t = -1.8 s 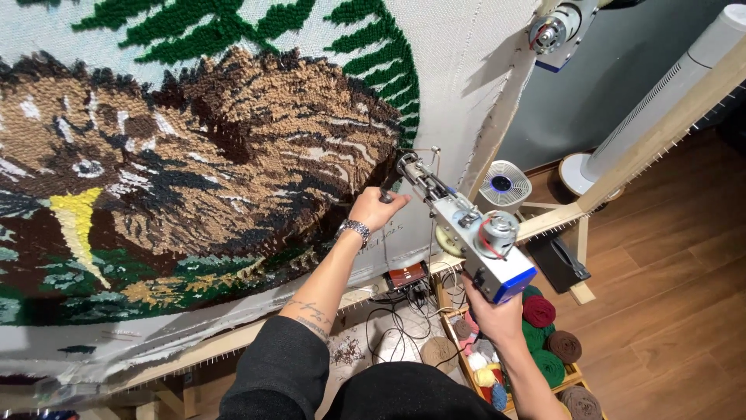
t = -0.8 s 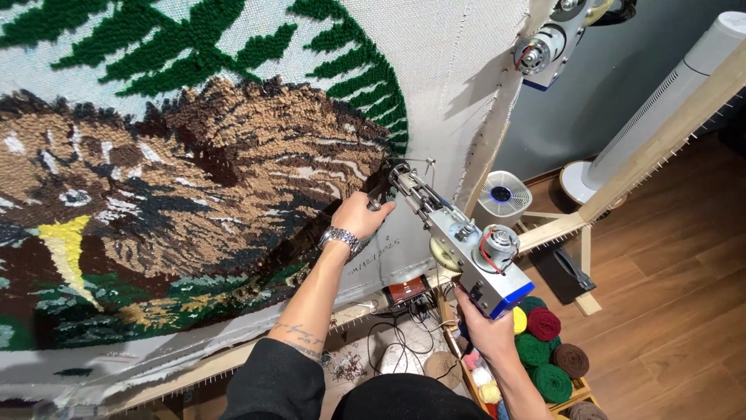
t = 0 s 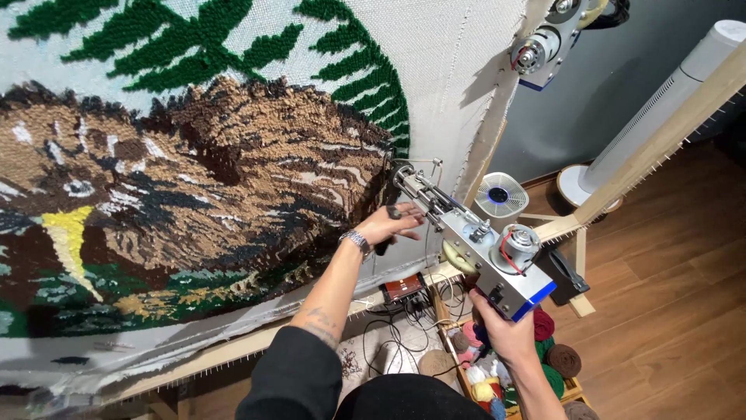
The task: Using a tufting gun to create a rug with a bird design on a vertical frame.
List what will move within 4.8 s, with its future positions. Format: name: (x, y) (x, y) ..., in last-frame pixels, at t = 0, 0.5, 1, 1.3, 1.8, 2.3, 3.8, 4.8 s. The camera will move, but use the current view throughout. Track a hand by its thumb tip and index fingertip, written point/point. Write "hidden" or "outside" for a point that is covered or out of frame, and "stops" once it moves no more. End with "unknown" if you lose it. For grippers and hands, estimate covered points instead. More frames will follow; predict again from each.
silver and blue tufting gun: (480, 243) (513, 263) (501, 264) (493, 258) (481, 246) (471, 238) (504, 253) (492, 253)
left hand: (420, 219)/(417, 205) (457, 247)/(462, 244) (448, 260)/(443, 264) (445, 259)/(441, 259) (436, 245)/(433, 245) (425, 218)/(419, 214) (453, 233)/(451, 237) (445, 244)/(444, 243)
right hand: (471, 295)/(479, 286) (514, 323)/(518, 319) (506, 323)/(512, 318) (497, 315)/(507, 305) (482, 300)/(492, 295) (463, 287)/(469, 274) (504, 310)/(508, 317) (491, 302)/(494, 315)

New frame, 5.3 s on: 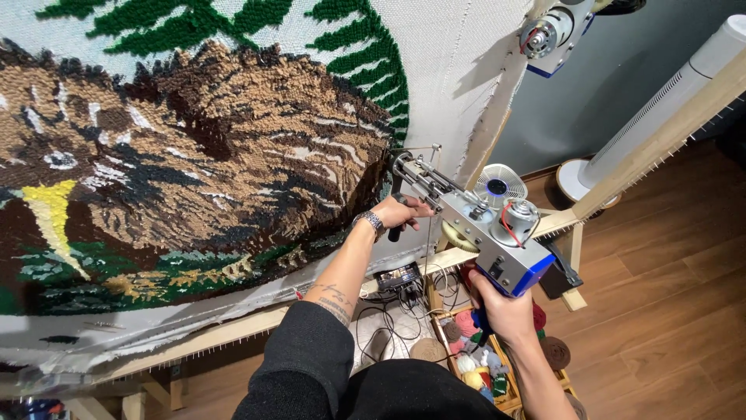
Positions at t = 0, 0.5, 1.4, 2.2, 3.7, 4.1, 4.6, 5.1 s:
silver and blue tufting gun: (478, 225) (475, 217) (475, 214) (518, 235) (479, 222) stops
left hand: (433, 213)/(431, 213) (431, 201)/(426, 200) (428, 194)/(431, 193) (455, 223)/(462, 223) (421, 208)/(424, 202) (432, 196)/(435, 200) (429, 194)/(431, 200) (425, 198)/(428, 198)
right hand: (474, 272)/(477, 280) (472, 263)/(470, 258) (475, 262)/(481, 247) (521, 291)/(526, 291) (476, 270)/(482, 266) (476, 261)/(477, 253) (475, 261)/(479, 270) (479, 265)/(486, 266)

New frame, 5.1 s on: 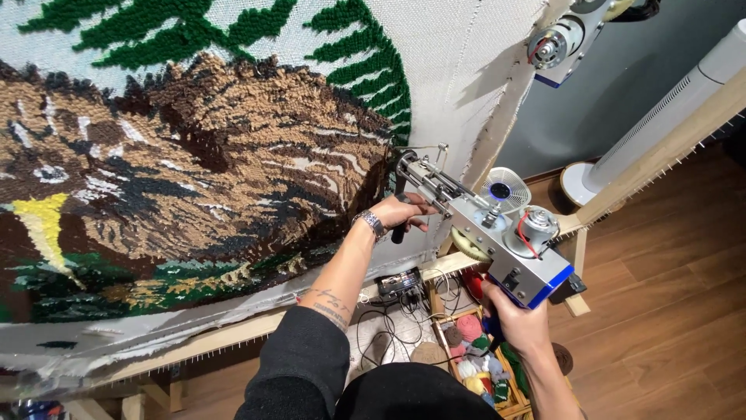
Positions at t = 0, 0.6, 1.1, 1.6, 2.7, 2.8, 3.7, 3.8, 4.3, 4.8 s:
silver and blue tufting gun: (488, 233) (528, 260) (542, 271) (534, 270) (520, 272) (518, 270) (500, 252) (497, 250) (479, 243) (469, 239)
left hand: (428, 210)/(431, 210) (467, 238)/(467, 238) (396, 174)/(405, 176) (374, 281)/(365, 260) (459, 254)/(453, 255) (457, 256)/(454, 256) (446, 240)/(438, 228) (443, 238)/(436, 226) (435, 220)/(427, 216) (424, 212)/(419, 212)
right hand: (484, 283)/(491, 285) (530, 321)/(542, 319) (544, 333)/(554, 336) (538, 335)/(551, 338) (525, 339)/(535, 338) (524, 335)/(532, 334) (499, 310)/(504, 311) (496, 307)/(502, 307) (476, 297)/(489, 285) (464, 292)/(474, 278)

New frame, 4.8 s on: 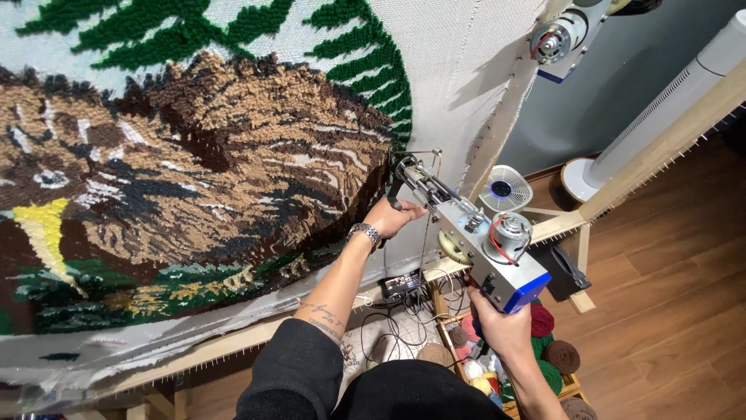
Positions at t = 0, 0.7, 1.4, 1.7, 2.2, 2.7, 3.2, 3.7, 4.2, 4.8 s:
silver and blue tufting gun: (474, 236) (474, 238) (477, 235) (508, 240) (537, 249) (513, 246) (494, 236) (473, 232) (485, 232) (565, 247)
left hand: (428, 210)/(422, 210) (430, 208)/(426, 208) (433, 207)/(425, 201) (454, 227)/(448, 232) (471, 240)/(471, 236) (458, 240)/(460, 233) (443, 221)/(435, 217) (435, 210)/(431, 209) (437, 214)/(433, 212) (484, 233)/(484, 225)
right hand: (471, 289)/(481, 274) (475, 296)/(489, 275) (480, 293)/(490, 273) (514, 300)/(517, 302) (544, 315)/(548, 305) (521, 311)/(525, 311) (493, 295)/(511, 290) (479, 290)/(514, 257) (498, 299)/(521, 264) (566, 312)/(571, 322)

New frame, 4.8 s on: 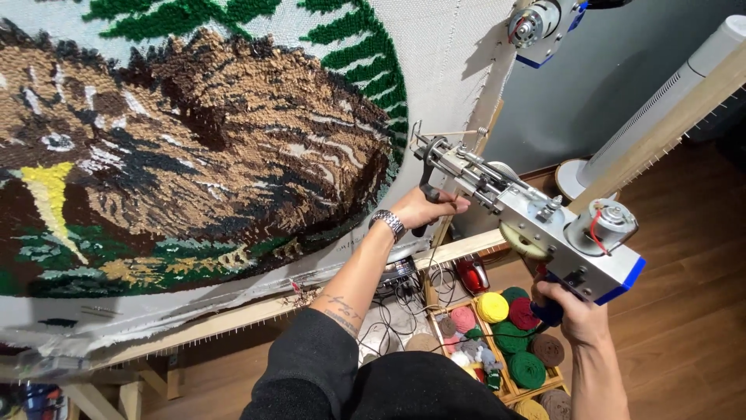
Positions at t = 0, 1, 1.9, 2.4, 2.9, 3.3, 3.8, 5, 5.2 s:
silver and blue tufting gun: (539, 222) (327, 250) (282, 252) (268, 267) (258, 279) (266, 285) (262, 289) (266, 301) (269, 302)
left hand: (466, 208)/(466, 202) (278, 256)/(280, 258) (238, 250)/(239, 242) (226, 255)/(228, 250) (225, 266)/(226, 257) (231, 272)/(230, 264) (231, 273)/(232, 257) (232, 282)/(229, 271) (233, 284)/(232, 271)
right hand: (536, 281)/(540, 290) (395, 161)/(396, 157) (376, 151)/(383, 151) (377, 171)/(377, 180) (346, 191)/(345, 187) (338, 168)/(341, 170) (331, 176)/(338, 173) (340, 192)/(338, 186) (305, 229)/(309, 208)

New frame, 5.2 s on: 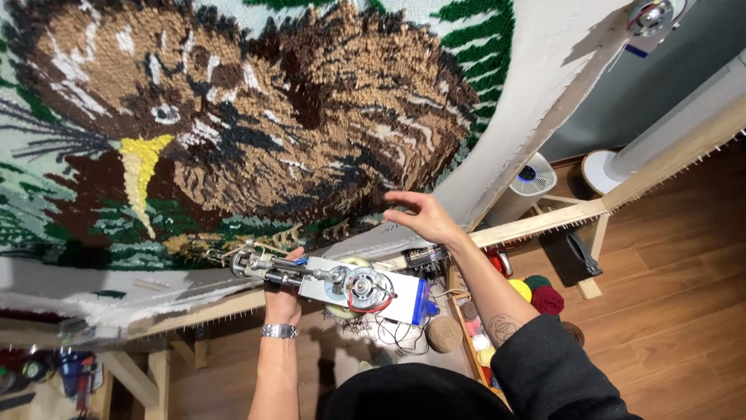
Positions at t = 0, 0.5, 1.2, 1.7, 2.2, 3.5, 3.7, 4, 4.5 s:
silver and blue tufting gun: (336, 283) (347, 297) (460, 268) (534, 278) (481, 297) (491, 285) (495, 284) (495, 285) (508, 281)
left hand: (302, 265)/(299, 252) (311, 283)/(307, 274) (391, 271)/(395, 278) (452, 290)/(452, 296) (416, 325)/(421, 314) (410, 304)/(414, 315) (407, 299)/(416, 316) (414, 296)/(423, 311) (435, 293)/(428, 308)
right hand: (387, 213)/(387, 192) (446, 230)/(435, 219) (540, 350)/(505, 280) (579, 334)/(574, 300) (542, 351)/(525, 309) (526, 331)/(518, 296) (529, 327)/(519, 297) (529, 326)/(526, 280) (540, 327)/(528, 300)

